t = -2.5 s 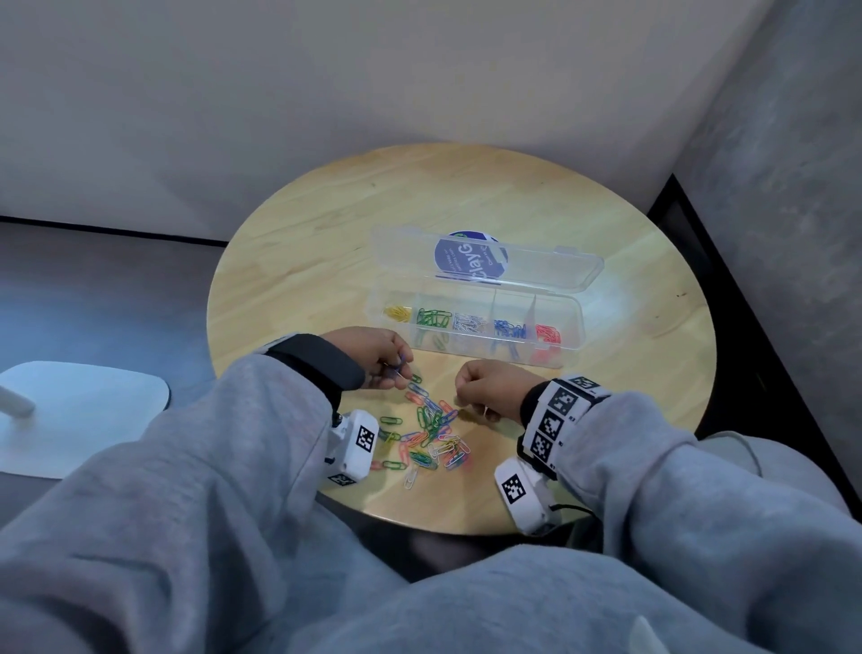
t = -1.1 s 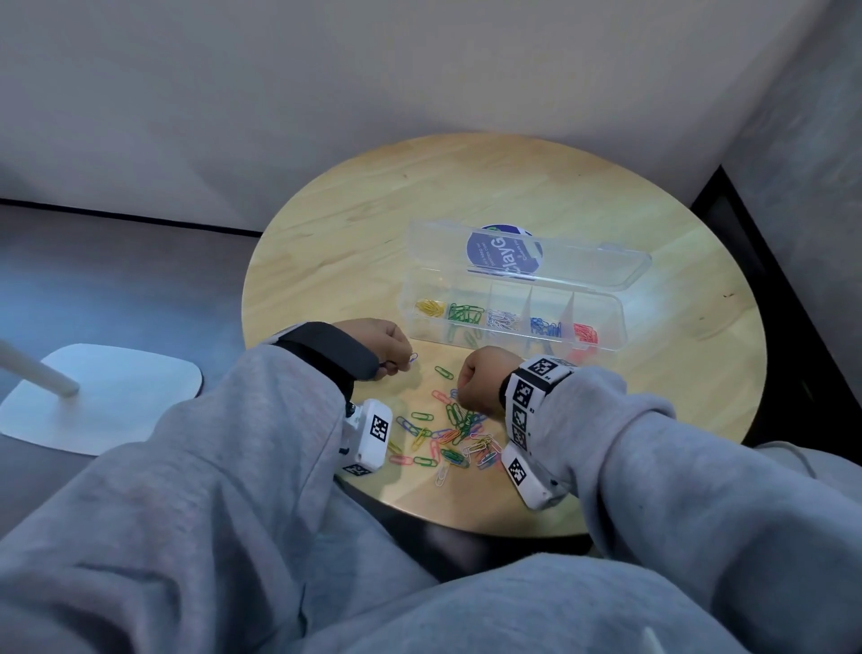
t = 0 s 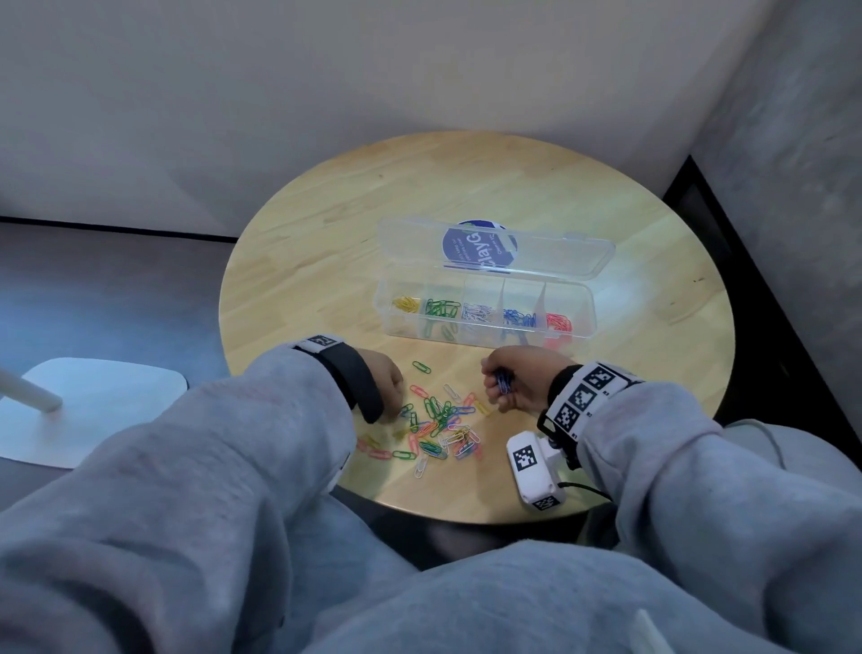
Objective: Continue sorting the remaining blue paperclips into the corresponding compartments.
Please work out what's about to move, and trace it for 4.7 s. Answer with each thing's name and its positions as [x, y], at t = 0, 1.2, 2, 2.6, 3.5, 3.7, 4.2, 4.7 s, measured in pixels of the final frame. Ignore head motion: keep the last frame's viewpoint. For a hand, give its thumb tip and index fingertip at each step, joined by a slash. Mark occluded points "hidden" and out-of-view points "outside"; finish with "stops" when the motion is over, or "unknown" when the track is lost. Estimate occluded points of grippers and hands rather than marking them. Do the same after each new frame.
bunch of blue paperclips: hidden hidden hidden [401, 367] hidden hidden hidden [365, 360]
bunch of blue paperclips: [504, 380] hidden [509, 392] hidden hidden hidden hidden [480, 425]
left hand: [386, 413]/[390, 408] [435, 401]/[437, 396] [449, 418]/[451, 418] [410, 360]/[423, 364] [404, 423]/[413, 411] [408, 433]/[414, 421] [409, 411]/[406, 410] [378, 361]/[372, 357]
right hand: [484, 370]/[489, 370] [477, 404]/[468, 407] [522, 401]/[513, 394] [488, 439]/[479, 443] [472, 435]/[468, 416] [477, 430]/[470, 426] [473, 414]/[477, 413] [463, 418]/[451, 419]

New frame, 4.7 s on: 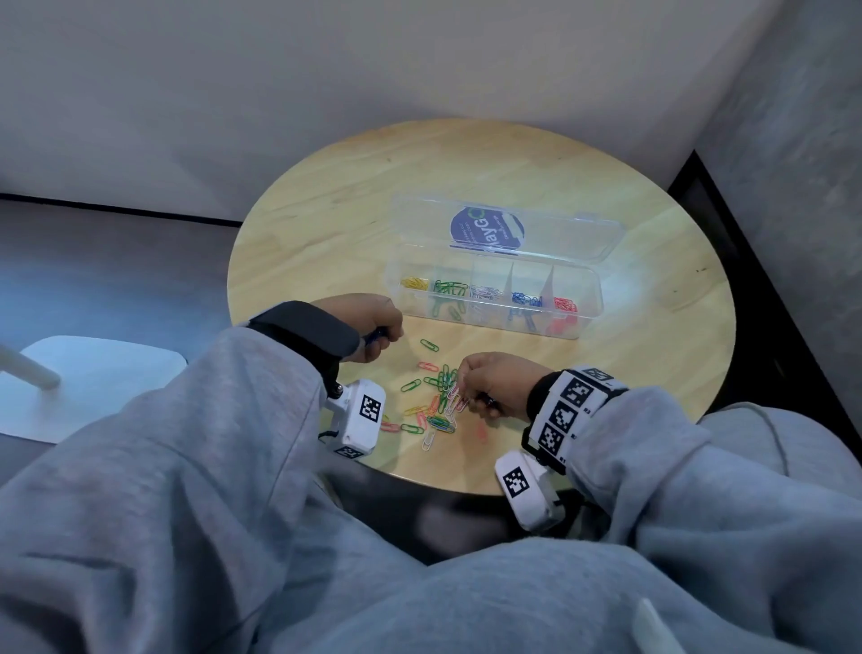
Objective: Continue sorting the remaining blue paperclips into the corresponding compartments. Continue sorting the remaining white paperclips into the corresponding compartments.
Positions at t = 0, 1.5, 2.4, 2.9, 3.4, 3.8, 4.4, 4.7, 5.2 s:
bunch of blue paperclips: [377, 333] [367, 336] [382, 267] [485, 278] [533, 292] hidden hidden hidden hidden
bunch of blue paperclips: [488, 401] [467, 387] [526, 338] [568, 286] [539, 294] hidden hidden hidden hidden
left hand: [389, 335]/[385, 328] [393, 323]/[386, 327] [376, 236]/[408, 249] [489, 266]/[515, 267] [533, 261]/[549, 257] [460, 301]/[464, 307] [349, 338]/[352, 321] [372, 372]/[378, 360] [422, 392]/[425, 385]
right hand: [472, 394]/[460, 393] [458, 406]/[461, 409] [528, 334]/[508, 320] [568, 285]/[562, 269] [562, 272]/[552, 262] [535, 315]/[532, 313] [495, 399]/[468, 357] [481, 395]/[463, 366] [474, 385]/[470, 377]

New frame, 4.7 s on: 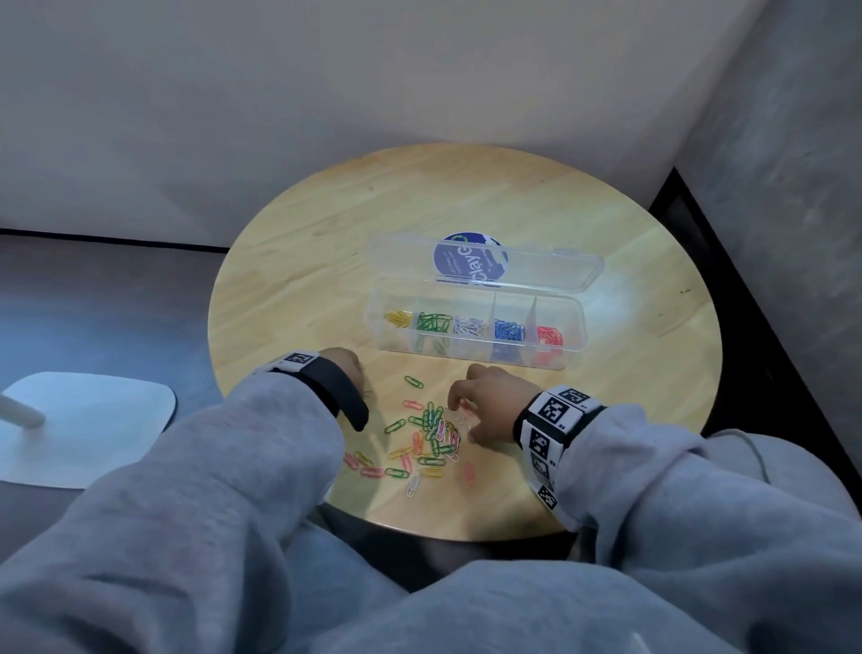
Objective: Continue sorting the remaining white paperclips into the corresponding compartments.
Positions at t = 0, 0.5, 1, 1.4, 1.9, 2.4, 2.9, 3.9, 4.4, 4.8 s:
bunch of white paperclips: hidden hidden hidden hidden [500, 412] hidden hidden hidden hidden [478, 413]
left hand: [354, 416]/[361, 400] [406, 433]/[410, 425] [418, 489]/[397, 467] [420, 449]/[413, 441] [430, 385]/[440, 392] [441, 438]/[441, 423] [417, 393]/[414, 386] [415, 425]/[422, 420] [443, 435]/[446, 428] [442, 418]/[428, 409]
right hand: [467, 434]/[448, 403] [460, 423]/[455, 415] [472, 424]/[468, 421] [478, 429]/[479, 432] [500, 409]/[488, 409] [477, 438]/[484, 434] [452, 447]/[466, 435] [478, 424]/[482, 426] [474, 437]/[476, 442] [491, 424]/[479, 418]

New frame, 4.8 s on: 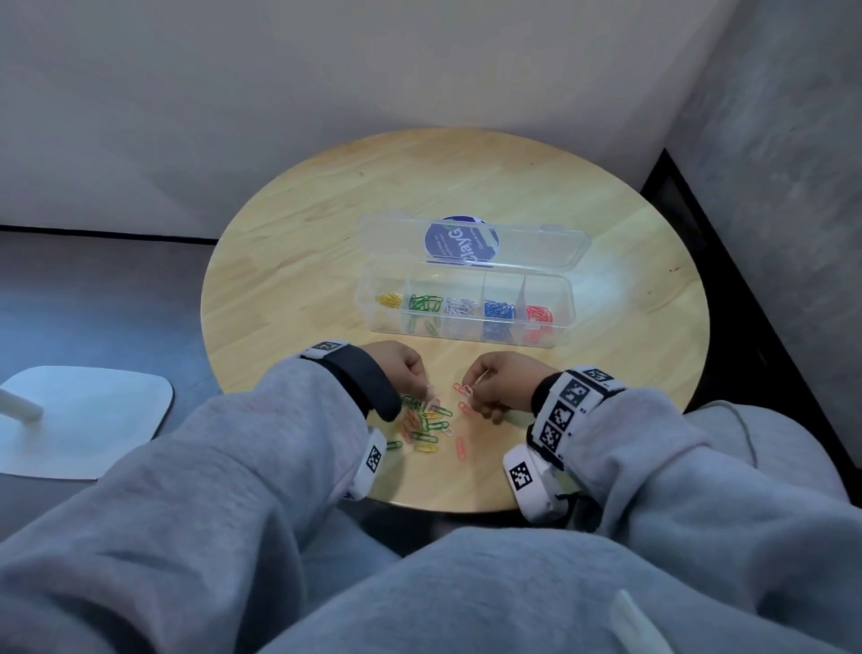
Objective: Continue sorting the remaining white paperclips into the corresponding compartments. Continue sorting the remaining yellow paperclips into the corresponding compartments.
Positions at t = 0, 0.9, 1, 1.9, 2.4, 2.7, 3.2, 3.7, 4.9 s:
bunch of white paperclips: [430, 395] [385, 377] [390, 380] [429, 398] [416, 369] [409, 353] [396, 323] [446, 292] hidden
bunch of white paperclips: [469, 390] hidden hidden [471, 390] [507, 388] [516, 384] [507, 327] [484, 287] hidden
left hand: [433, 395]/[419, 386] [399, 369]/[408, 377] [416, 378]/[401, 382] [432, 398]/[425, 396] [439, 400]/[436, 392] [432, 379]/[429, 375] [419, 309]/[429, 313] [458, 250]/[466, 274] [376, 404]/[366, 395]
right hand: [482, 400]/[469, 394] [445, 434]/[454, 425] [443, 431]/[457, 425] [485, 400]/[473, 394] [504, 383]/[489, 374] [511, 376]/[494, 371] [511, 326]/[485, 312] [483, 279]/[473, 274] [490, 382]/[483, 383]

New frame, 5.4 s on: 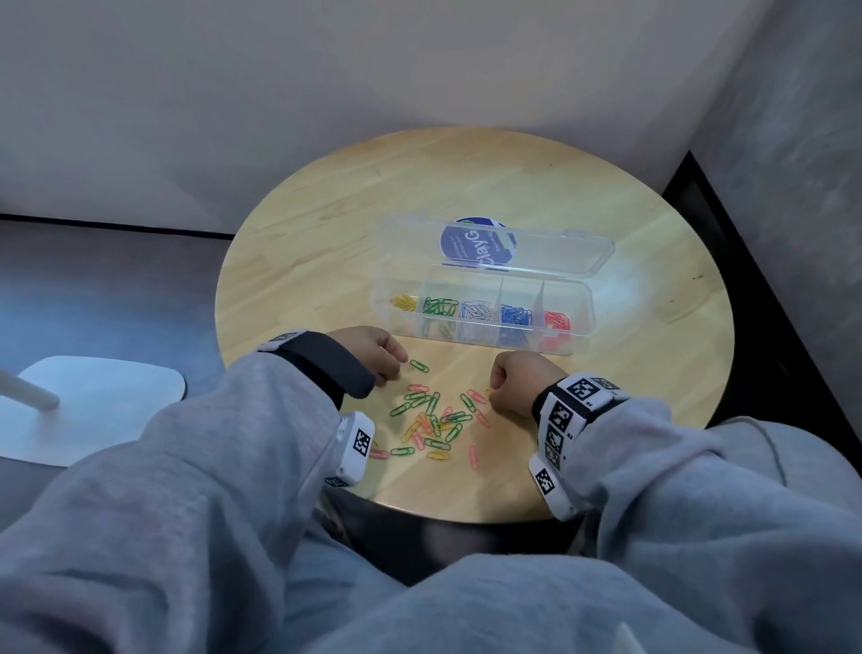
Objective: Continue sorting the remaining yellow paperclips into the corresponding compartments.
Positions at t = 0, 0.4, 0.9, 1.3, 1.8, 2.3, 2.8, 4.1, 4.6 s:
bunch of yellow paperclips: hidden [369, 376] hidden hidden hidden [383, 373] hidden [394, 377] hidden
bunch of yellow paperclips: hidden hidden hidden hidden hidden [472, 388] hidden [457, 414] [491, 398]
left hand: [387, 376]/[397, 373] [374, 375]/[377, 385] [360, 442]/[374, 425] [378, 429]/[385, 423] [397, 373]/[394, 367] [381, 371]/[401, 378] [419, 448]/[395, 429] [406, 370]/[416, 369] [421, 408]/[423, 400]
right hand: [504, 390]/[495, 390] [502, 398]/[494, 397] [481, 396]/[475, 400] [458, 431]/[438, 423] [464, 410]/[461, 416] [487, 392]/[465, 390] [445, 442]/[442, 437] [464, 420]/[468, 412] [486, 383]/[476, 384]

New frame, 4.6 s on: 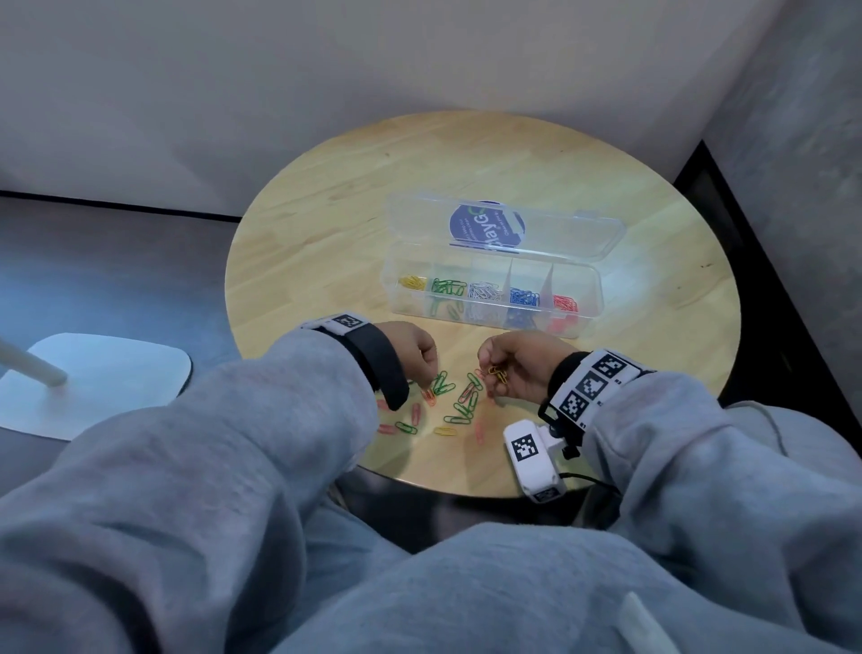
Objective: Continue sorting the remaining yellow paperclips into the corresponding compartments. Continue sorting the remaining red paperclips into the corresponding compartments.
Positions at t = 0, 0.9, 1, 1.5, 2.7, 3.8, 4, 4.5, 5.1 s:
bunch of yellow paperclips: hidden hidden hidden [394, 312] [407, 277] hidden hidden hidden hidden
bunch of yellow paperclips: [498, 376] [507, 348] [508, 344] [514, 327] [413, 278] hidden hidden hidden hidden
left hand: [429, 385]/[431, 377] [420, 363]/[411, 358] [411, 347]/[405, 343] [413, 300]/[430, 302] [405, 235]/[413, 237] [383, 427]/[375, 399] [375, 416]/[371, 403] [380, 414]/[365, 390] [384, 398]/[378, 391]
right hand: [494, 362]/[484, 362] [456, 427]/[450, 428] [458, 410]/[455, 412] [501, 317]/[498, 315] [437, 267]/[417, 262] [488, 398]/[484, 369] [487, 389]/[485, 370] [490, 380]/[485, 366] [485, 376]/[483, 377]

